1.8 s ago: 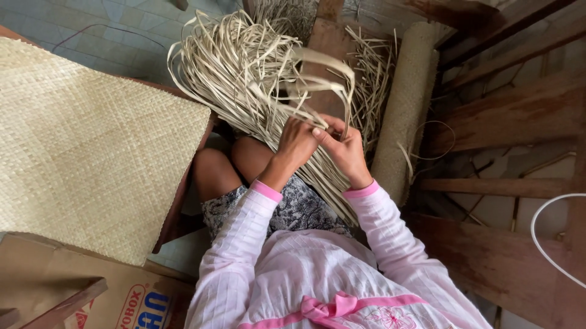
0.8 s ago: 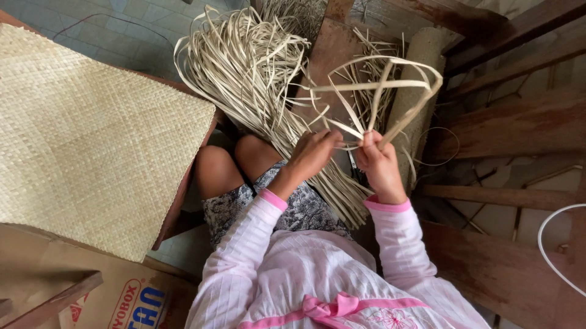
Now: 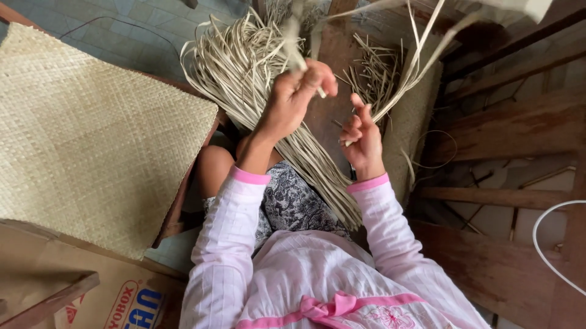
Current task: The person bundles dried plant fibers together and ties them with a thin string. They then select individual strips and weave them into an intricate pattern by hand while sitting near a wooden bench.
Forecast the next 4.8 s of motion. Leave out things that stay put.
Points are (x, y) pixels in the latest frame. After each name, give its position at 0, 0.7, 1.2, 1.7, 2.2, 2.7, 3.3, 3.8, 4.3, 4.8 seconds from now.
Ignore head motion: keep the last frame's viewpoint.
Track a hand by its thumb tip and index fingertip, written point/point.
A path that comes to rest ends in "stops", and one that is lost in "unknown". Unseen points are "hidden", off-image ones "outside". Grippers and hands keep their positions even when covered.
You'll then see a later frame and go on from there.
long split dried leaf strip: (389, 101) (402, 102) (412, 105) (436, 113) (371, 90) (433, 126) (343, 131) (264, 186) (232, 181) (136, 288)
left hand: (314, 75)/(331, 84) (337, 135)/(342, 133) (352, 139)/(348, 139) (309, 115)/(311, 119) (339, 69)/(342, 94) (313, 145)/(310, 144) (182, 193)/(186, 170) (68, 318)/(26, 302) (259, 207)/(255, 172) outside
right hand: (369, 106)/(355, 97) (371, 109)/(353, 101) (378, 111)/(360, 116) (460, 105)/(456, 113) (353, 119)/(341, 102) (452, 114)/(442, 127) (393, 101)/(385, 112) (277, 191)/(284, 142) (283, 203)/(278, 202) (275, 214)/(259, 216)

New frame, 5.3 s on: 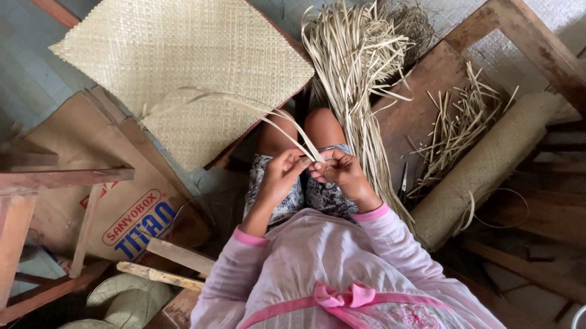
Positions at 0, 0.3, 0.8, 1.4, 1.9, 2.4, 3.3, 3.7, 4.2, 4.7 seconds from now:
long split dried leaf strip: (279, 123) (281, 122) (282, 124) (304, 135) (301, 136) (329, 155) (323, 159) (332, 148) (306, 148) (316, 138)
left hand: (310, 161)/(309, 153) (314, 156)/(317, 152) (242, 96)/(243, 106) (319, 131)/(310, 135) (210, 186)/(190, 169) (347, 157)/(348, 159) (250, 113)/(240, 94) (364, 137)/(364, 121) (380, 145)/(383, 152) (374, 151)/(381, 146)
right hand: (316, 165)/(317, 159) (323, 160)/(320, 163) (335, 166)/(338, 169) (334, 168)/(337, 168) (364, 148)/(378, 135) (376, 140)/(369, 137) (371, 125)/(364, 125) (357, 136)/(364, 137) (367, 159)/(365, 145) (372, 155)/(375, 154)

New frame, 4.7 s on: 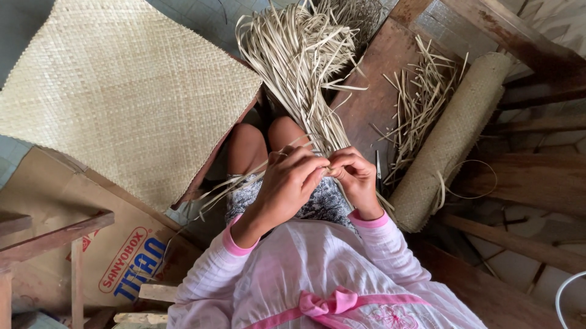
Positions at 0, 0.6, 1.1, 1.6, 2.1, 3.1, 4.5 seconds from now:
long split dried leaf strip: (266, 166) (271, 159) (273, 158) (275, 157) (277, 160) (276, 161) (277, 152)
left hand: (324, 168)/(330, 162) (321, 174)/(322, 179) (323, 174)/(320, 183) (324, 176)/(317, 184) (327, 178)/(331, 179) (327, 179)/(329, 177) (330, 165)/(332, 164)

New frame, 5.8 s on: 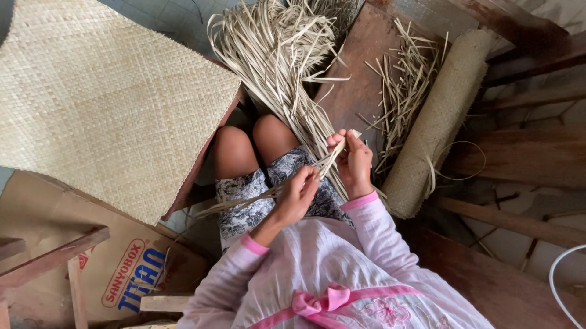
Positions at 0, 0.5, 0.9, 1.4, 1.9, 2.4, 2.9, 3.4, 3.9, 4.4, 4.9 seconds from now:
long split dried leaf strip: (298, 181) (294, 179) (291, 173) (290, 172) (291, 200) (285, 200) (276, 193) (316, 150) (314, 136) (336, 135) (362, 157)
thin dried leaf sliver: hidden (270, 213) (259, 205) (295, 219) (313, 226) (303, 203) (392, 266) (286, 176) (325, 169) (136, 175) (427, 39)
left hand: (315, 182)/(320, 180) (237, 230)/(241, 239) (219, 228)/(223, 238) (282, 238)/(281, 237) (297, 236)/(300, 239) (289, 219)/(299, 217) (374, 265)/(378, 271) (283, 182)/(278, 176) (326, 184)/(322, 177) (144, 182)/(139, 176) (430, 92)/(433, 43)
right hand: (349, 132)/(340, 132) (359, 135)/(351, 133) (367, 135)/(360, 132) (340, 160)/(334, 176) (313, 177)/(313, 197) (309, 179)/(297, 192) (283, 191)/(287, 195) (352, 126)/(339, 125) (357, 114)/(356, 112) (398, 111)/(396, 110) (363, 159)/(357, 162)

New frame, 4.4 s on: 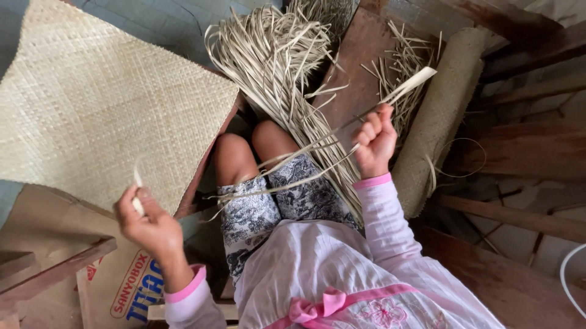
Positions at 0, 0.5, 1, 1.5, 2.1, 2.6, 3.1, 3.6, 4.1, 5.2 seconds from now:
long split dried leaf strip: (330, 137) (357, 157) (359, 158) (309, 166) (277, 157) (271, 155) (267, 154) (267, 152) (268, 152) (301, 168)
thin dried leaf sliver: (137, 187) (414, 40) (351, 83) stops
left hand: (144, 192)/(139, 186) (419, 89)/(419, 43) (392, 120)/(402, 117) (320, 162)/(327, 162) (321, 177)/(324, 175) (321, 179)/(325, 175) (320, 179)/(327, 177) (320, 178)/(326, 176) (321, 179)/(327, 178) (318, 179)/(321, 176)
right hand: (389, 110)/(387, 109) (357, 159)/(352, 161) (358, 158)/(359, 165) (348, 157)/(336, 156) (324, 173)/(323, 169) (323, 173)/(323, 170) (324, 172)/(325, 171) (323, 170)/(325, 174) (325, 173)/(328, 175) (356, 140)/(341, 141)

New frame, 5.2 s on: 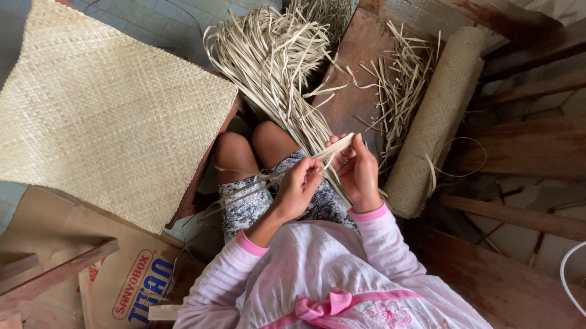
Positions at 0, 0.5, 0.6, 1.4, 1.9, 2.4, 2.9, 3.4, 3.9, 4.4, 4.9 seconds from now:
long split dried leaf strip: (302, 164) (299, 168) (299, 164) (346, 154) (323, 151) (325, 149) (343, 152) (309, 136) (314, 150) (225, 114) (238, 175)
thin dried leaf sliver: hidden (328, 176) (303, 195) (398, 84) hidden hidden hidden hidden hidden hidden hidden
left hand: (319, 176)/(322, 172) (311, 190)/(316, 189) (279, 225)/(291, 221) (387, 107)/(406, 86) (330, 153)/(336, 149) (324, 153)/(326, 145) (239, 212)/(244, 216) (88, 249)/(47, 231) (338, 160)/(334, 138) (210, 138)/(217, 122) (253, 175)/(261, 172)
right hand: (358, 136)/(342, 137) (341, 138)/(326, 137) (348, 139)/(337, 135) (351, 146)/(345, 143) (338, 150)/(340, 137) (335, 145)/(336, 142) (433, 103)/(429, 102) (440, 106)/(437, 111) (346, 144)/(350, 140) (372, 148)/(370, 147) (352, 185)/(349, 179)

